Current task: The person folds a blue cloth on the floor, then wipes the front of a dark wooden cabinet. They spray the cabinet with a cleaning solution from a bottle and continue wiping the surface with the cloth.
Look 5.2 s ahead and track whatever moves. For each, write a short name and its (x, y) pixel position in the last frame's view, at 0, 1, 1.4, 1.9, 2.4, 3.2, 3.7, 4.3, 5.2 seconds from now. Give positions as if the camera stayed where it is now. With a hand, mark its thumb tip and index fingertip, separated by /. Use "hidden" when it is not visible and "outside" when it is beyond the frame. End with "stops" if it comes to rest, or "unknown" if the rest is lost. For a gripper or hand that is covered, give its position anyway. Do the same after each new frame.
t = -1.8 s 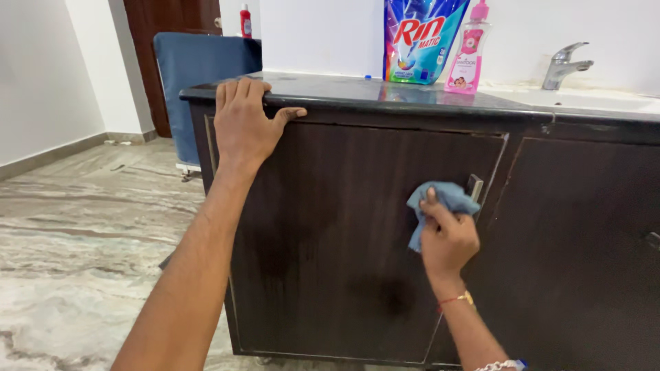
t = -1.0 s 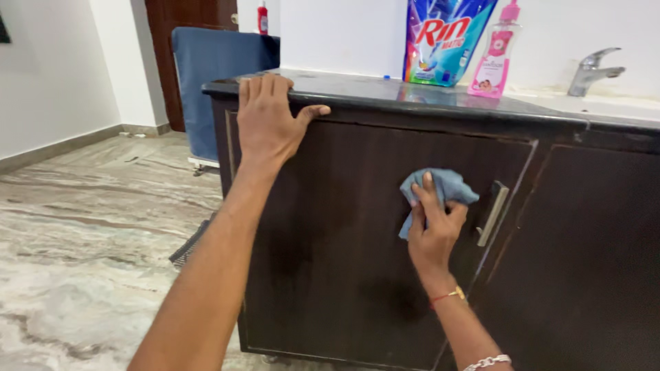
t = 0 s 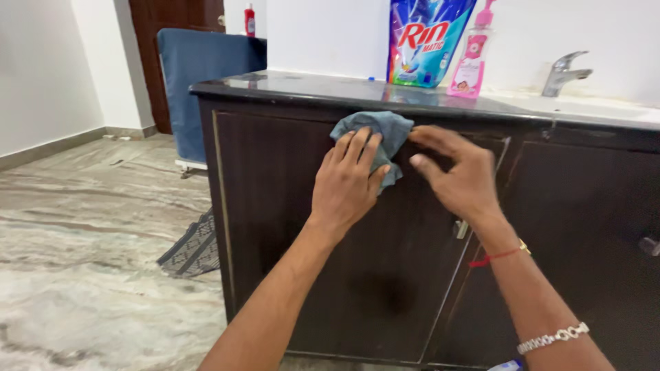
blue cloth: (373, 142) (413, 151) (321, 147) (344, 143) (227, 132) (220, 133) (218, 145) (234, 135) (237, 178)
left hand: (387, 168)/(377, 134) (429, 176)/(435, 141) (333, 168)/(335, 136) (355, 165)/(363, 140) (247, 141)/(238, 119) (235, 136)/(220, 109) (226, 150)/(212, 136) (245, 140)/(239, 124) (247, 181)/(228, 166)
right hand: (415, 161)/(420, 130) (449, 117)/(465, 101) (449, 118)/(466, 99) (449, 119)/(468, 101) (450, 118)/(467, 107) (448, 119)/(466, 107) (453, 131)/(467, 115) (431, 129)/(461, 87) (329, 143)/(321, 104)

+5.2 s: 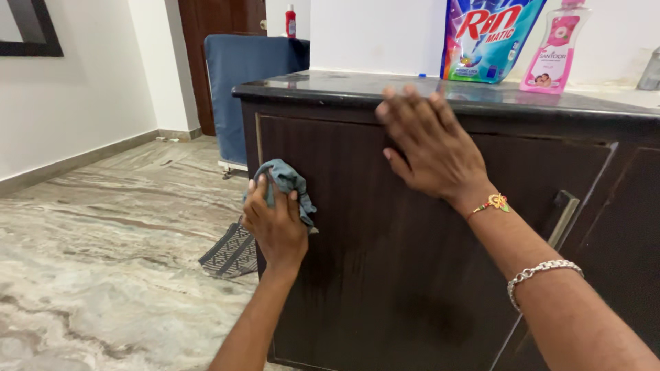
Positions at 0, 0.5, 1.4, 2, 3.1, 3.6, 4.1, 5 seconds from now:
blue cloth: (282, 188) (274, 161) (276, 163) (282, 205) (279, 222) (277, 232) (274, 209) (279, 244)
left hand: (293, 191)/(273, 175) (283, 163)/(266, 153) (281, 158)/(266, 144) (288, 206)/(280, 192) (282, 223)/(275, 210) (282, 234)/(273, 226) (279, 214)/(270, 204) (282, 244)/(276, 234)
right hand: (385, 151)/(378, 107) (391, 156)/(382, 130) (392, 157)/(384, 134) (393, 157)/(386, 134) (333, 170)/(333, 127) (334, 173)/(332, 131) (332, 170)/(329, 130) (333, 184)/(335, 137)

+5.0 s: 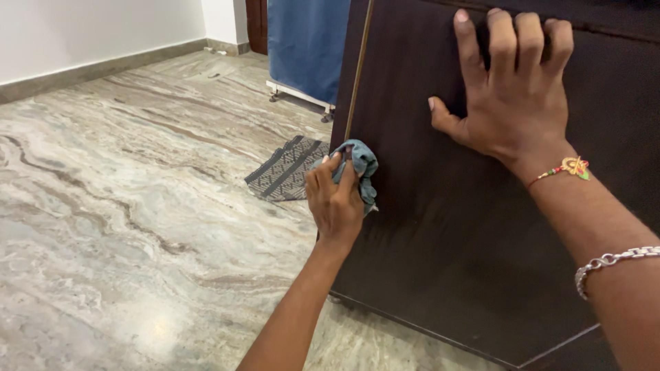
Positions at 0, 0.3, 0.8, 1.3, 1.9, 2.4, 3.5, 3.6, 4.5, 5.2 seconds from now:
blue cloth: (353, 170) (364, 119) (374, 106) (400, 86) (426, 96) (415, 52) (624, 145) (542, 133) (434, 173) (389, 200)
left hand: (356, 171)/(351, 158) (368, 126)/(361, 108) (381, 102)/(364, 82) (396, 79)/(390, 45) (391, 93)/(390, 28) outside outside outside (396, 77)/(364, 29) (355, 256)/(345, 232)
right hand: (442, 105)/(474, 33) (437, 103)/(475, 35) (433, 102)/(464, 22) (451, 167)/(451, 153) (407, 115)/(419, 84) (375, 91)/(381, 56) (589, 161)/(615, 132) (519, 151)/(532, 120) (420, 185)/(416, 167) (380, 218)/(372, 203)

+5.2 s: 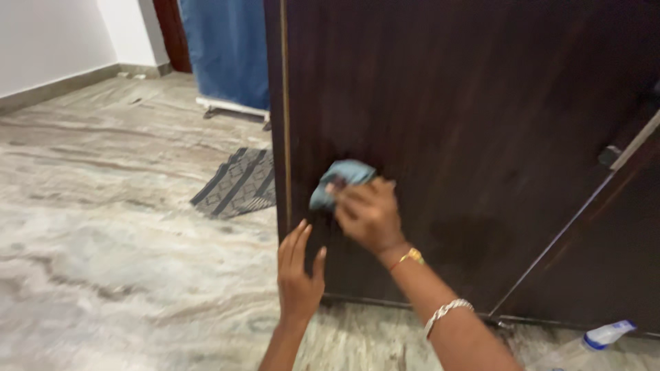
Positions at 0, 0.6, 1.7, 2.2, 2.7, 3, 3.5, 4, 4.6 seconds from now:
blue cloth: (343, 183) (343, 171) (342, 161) (314, 197) (335, 147) (311, 204) (318, 183) (308, 225) (308, 247)
left hand: (321, 252)/(306, 230) (322, 237)/(293, 209) (304, 239)/(286, 214) (289, 239)/(287, 224) (286, 241)/(296, 229) (294, 247)/(306, 239) (287, 248)/(306, 244) (284, 250)/(290, 247) (297, 248)/(289, 255)
right hand: (338, 205)/(327, 190) (343, 199)/(315, 177) (328, 172)/(334, 130) (314, 227)/(294, 188) (324, 167)/(309, 127) (301, 229)/(291, 195) (321, 196)/(296, 170) (304, 249)/(290, 220) (310, 261)/(295, 220)

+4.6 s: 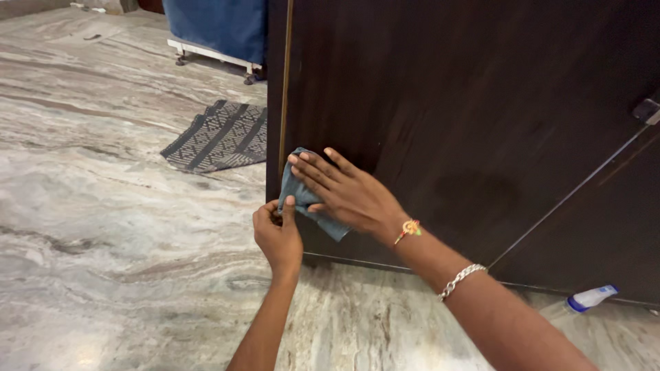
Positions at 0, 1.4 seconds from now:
blue cloth: (307, 194) (335, 160)
left hand: (292, 197)/(283, 205) (304, 195)/(316, 155)
right hand: (308, 210)/(294, 163) (340, 186)/(331, 159)

